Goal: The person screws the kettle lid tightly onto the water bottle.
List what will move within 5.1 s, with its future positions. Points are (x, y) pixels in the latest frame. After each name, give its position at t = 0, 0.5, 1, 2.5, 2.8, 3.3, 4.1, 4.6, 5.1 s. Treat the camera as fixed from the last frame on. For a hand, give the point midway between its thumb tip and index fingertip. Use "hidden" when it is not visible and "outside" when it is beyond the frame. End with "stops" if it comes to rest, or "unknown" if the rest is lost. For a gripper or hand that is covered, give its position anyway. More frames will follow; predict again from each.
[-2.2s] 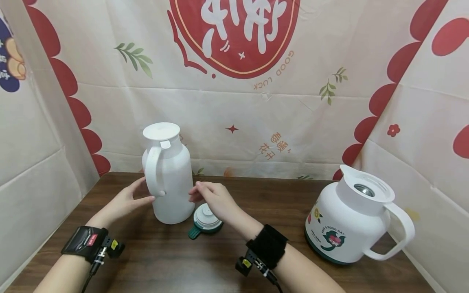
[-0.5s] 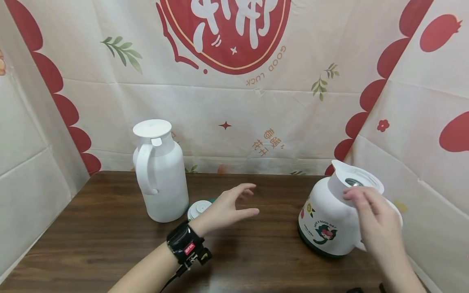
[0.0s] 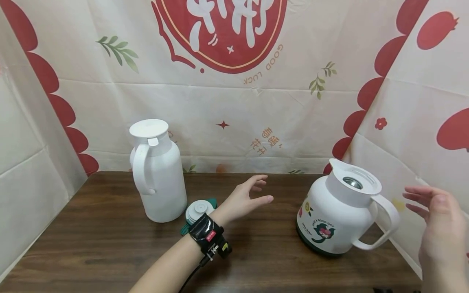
white kettle with cartoon print and green base: (338, 210) (338, 210) (338, 210) (340, 211) (340, 211) (340, 211) (334, 209) (331, 207) (321, 204)
left hand: (277, 187) (288, 184) (304, 192) (320, 201) (320, 201) (319, 201) (315, 198) (311, 196) (302, 191)
right hand: (428, 188) (438, 207) (417, 220) (402, 234) (399, 234) (396, 233) (385, 231) (380, 228) (370, 223)

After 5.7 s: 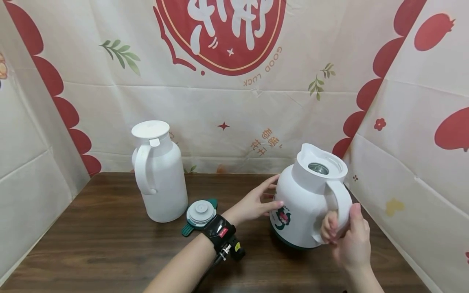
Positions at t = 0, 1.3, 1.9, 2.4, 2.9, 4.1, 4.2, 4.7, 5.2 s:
white kettle with cartoon print and green base: (308, 199) (269, 207) (260, 212) (259, 214) (258, 215) stops
left hand: (289, 188) (251, 195) (244, 199) (242, 201) stops
right hand: (355, 218) (300, 225) (287, 229) (283, 230) (280, 234) (279, 241) stops

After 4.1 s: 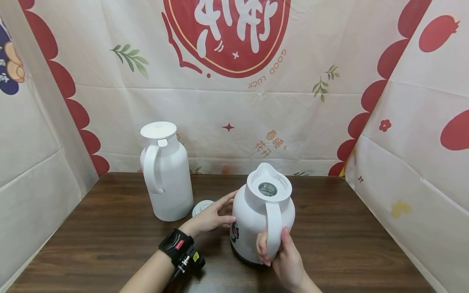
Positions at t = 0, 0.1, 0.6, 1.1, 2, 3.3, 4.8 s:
green lid with white threaded stopper: (202, 208) (202, 208) (202, 208) (202, 208) (202, 208) (202, 208) (215, 214)

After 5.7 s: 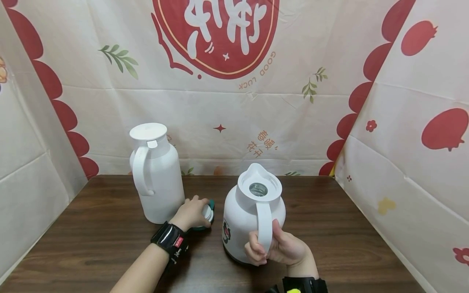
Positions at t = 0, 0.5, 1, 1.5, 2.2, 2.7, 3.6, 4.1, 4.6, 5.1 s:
green lid with white threaded stopper: (205, 215) (205, 213) (208, 204) (211, 196) (215, 175) (222, 159) (235, 139) (240, 135) (248, 133) (255, 137)
left hand: (218, 214) (217, 211) (222, 202) (225, 193) (228, 171) (234, 155) (247, 133) (254, 123) (265, 122) (272, 129)

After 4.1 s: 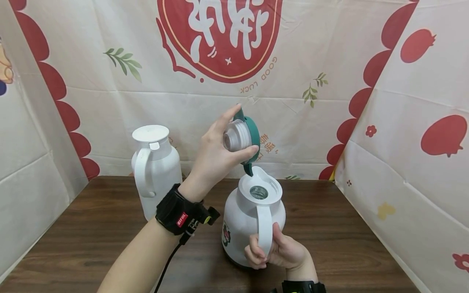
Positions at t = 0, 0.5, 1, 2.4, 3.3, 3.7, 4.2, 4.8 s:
green lid with white threaded stopper: (243, 138) (251, 136) (257, 140) (259, 166) (262, 177) (262, 180) stops
left hand: (256, 127) (267, 126) (273, 133) (263, 164) (264, 182) (263, 186) (263, 188) (260, 189)

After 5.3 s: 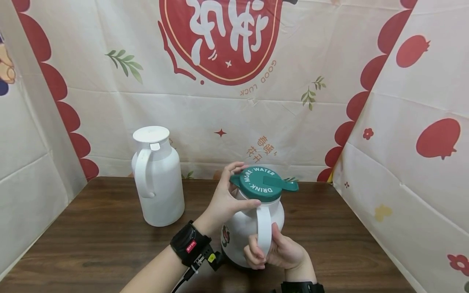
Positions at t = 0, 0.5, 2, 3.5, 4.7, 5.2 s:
left hand: (258, 182) (259, 175) (276, 186) stops

